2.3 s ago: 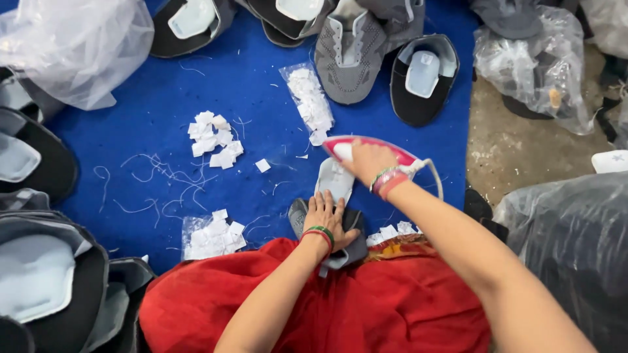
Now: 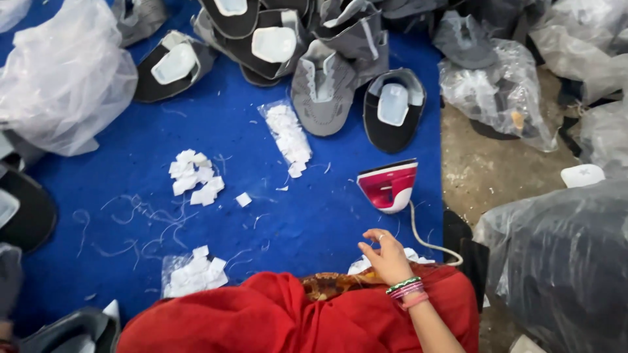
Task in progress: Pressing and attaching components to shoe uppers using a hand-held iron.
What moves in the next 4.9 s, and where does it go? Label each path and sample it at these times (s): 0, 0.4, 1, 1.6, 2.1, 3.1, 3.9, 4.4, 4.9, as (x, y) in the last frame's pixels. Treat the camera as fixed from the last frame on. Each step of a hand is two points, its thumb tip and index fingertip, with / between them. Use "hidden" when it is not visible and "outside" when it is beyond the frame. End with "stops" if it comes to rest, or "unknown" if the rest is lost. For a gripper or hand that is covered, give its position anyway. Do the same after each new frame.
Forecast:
grey and black shoe upper: hidden (36, 173) (310, 172) (310, 230) (306, 229) (306, 233) stops
small white square label: hidden hidden hidden hidden hidden hidden (339, 217) (311, 190) (312, 190)
right hand: (362, 245)/(367, 236) (291, 267)/(301, 221) (352, 181)/(324, 175) (307, 262)/(308, 246) (374, 241)/(379, 234) (372, 242)/(379, 242) (342, 214)/(340, 209) (311, 185)/(311, 181) (313, 186)/(313, 182)

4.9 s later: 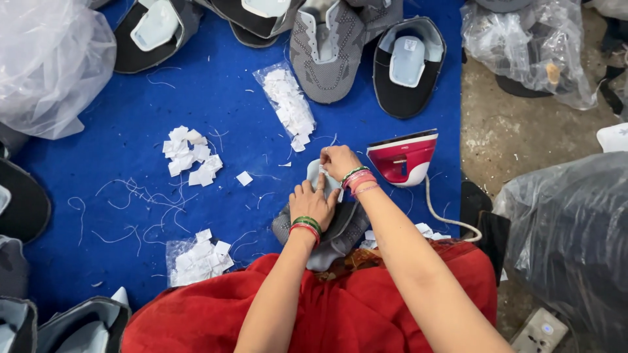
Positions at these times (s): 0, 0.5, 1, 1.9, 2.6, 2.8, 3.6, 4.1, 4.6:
pink and white iron: (404, 159) (404, 159) (358, 169) (361, 173) (362, 191) (360, 177) (404, 139) (426, 168) (426, 168)
small white square label: (324, 170) (324, 170) (325, 172) hidden hidden hidden (337, 171) stops
left hand: (338, 191)/(321, 172) (336, 192)/(321, 173) (337, 196)/(322, 175) (365, 234)/(351, 203) (362, 251)/(350, 207) (362, 253)/(350, 207) (361, 253)/(350, 207) (363, 252)/(351, 206) (345, 231)/(346, 197)
right hand: (325, 165)/(324, 161) (395, 192)/(406, 188) (349, 165)/(367, 153) (336, 174)/(351, 161) (339, 179)/(358, 165) (340, 172)/(357, 160) (403, 142)/(420, 143) (391, 198)/(400, 188) (342, 160)/(347, 155)

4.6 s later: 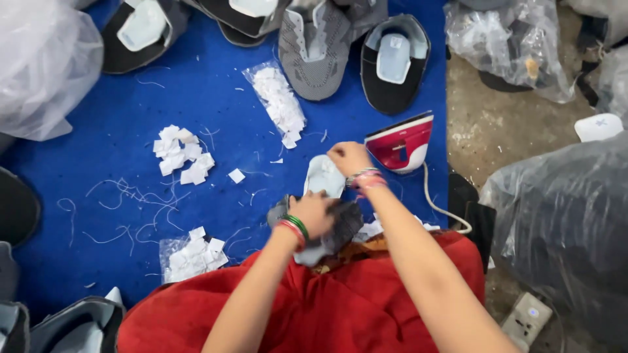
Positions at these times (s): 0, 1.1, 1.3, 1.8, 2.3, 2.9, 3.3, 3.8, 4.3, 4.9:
grey and black shoe upper: (318, 214) (311, 171) (300, 193) hidden hidden hidden hidden hidden hidden hidden
grey and black shoe upper: hidden outside outside hidden hidden (317, 177) (313, 216) (312, 225) (301, 235) (308, 241)
small white square label: (326, 165) (315, 110) (297, 135) hidden hidden hidden hidden hidden hidden hidden
small white square label: (237, 176) (237, 176) (237, 176) (237, 176) (237, 176) (237, 176) (237, 176) (241, 180) (277, 178) (314, 186)
left hand: (334, 222)/(334, 190) (216, 203)/(225, 178) (188, 221)/(186, 192) unknown
right hand: (330, 154)/(334, 149) (359, 162)/(341, 153) (343, 183)/(324, 176) (506, 57)/(483, 38) (302, 230)/(284, 219) (358, 168)/(325, 169) (324, 211)/(323, 192) (309, 249)/(290, 228) (307, 241)/(309, 210) (309, 248)/(315, 194)

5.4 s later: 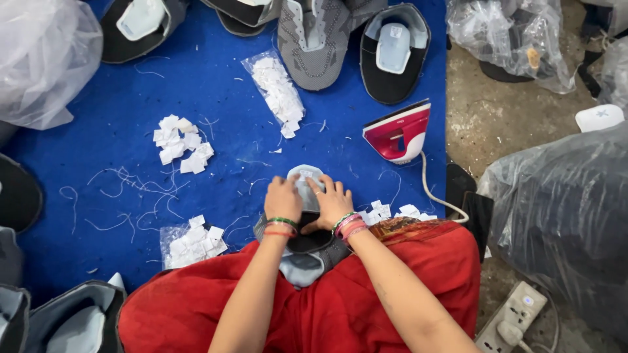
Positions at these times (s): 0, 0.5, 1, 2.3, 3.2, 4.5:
pink and white iron: (398, 132) (398, 132) (374, 131) (333, 155) (336, 176) (397, 132)
grey and black shoe upper: (304, 227) (305, 227) (303, 230) (312, 217) stops
small white square label: (307, 177) (304, 178) (303, 179) hidden hidden (323, 164)
left hand: (294, 191)/(298, 178) (295, 200)/(303, 181) (295, 200)/(302, 181) (333, 225)/(323, 199) stops
right hand: (305, 235)/(309, 179) (335, 194)/(347, 175) (374, 144)/(384, 136) (321, 176)/(333, 158) (327, 179)/(340, 160) (329, 173)/(330, 163)

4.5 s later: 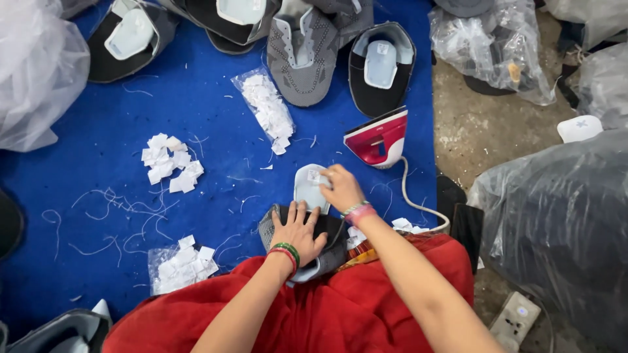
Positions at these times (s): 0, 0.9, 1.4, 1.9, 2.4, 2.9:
grey and black shoe upper: (306, 226) outside hidden hidden hidden hidden
grey and black shoe upper: hidden hidden hidden hidden (305, 144) (318, 196)
left hand: (324, 235)/(315, 206) (120, 214)/(81, 185) unknown
right hand: (321, 184)/(321, 174) outside/(434, 7) (328, 198)/(320, 194) (286, 231)/(271, 217) (332, 174)/(347, 127) (341, 176)/(340, 154)

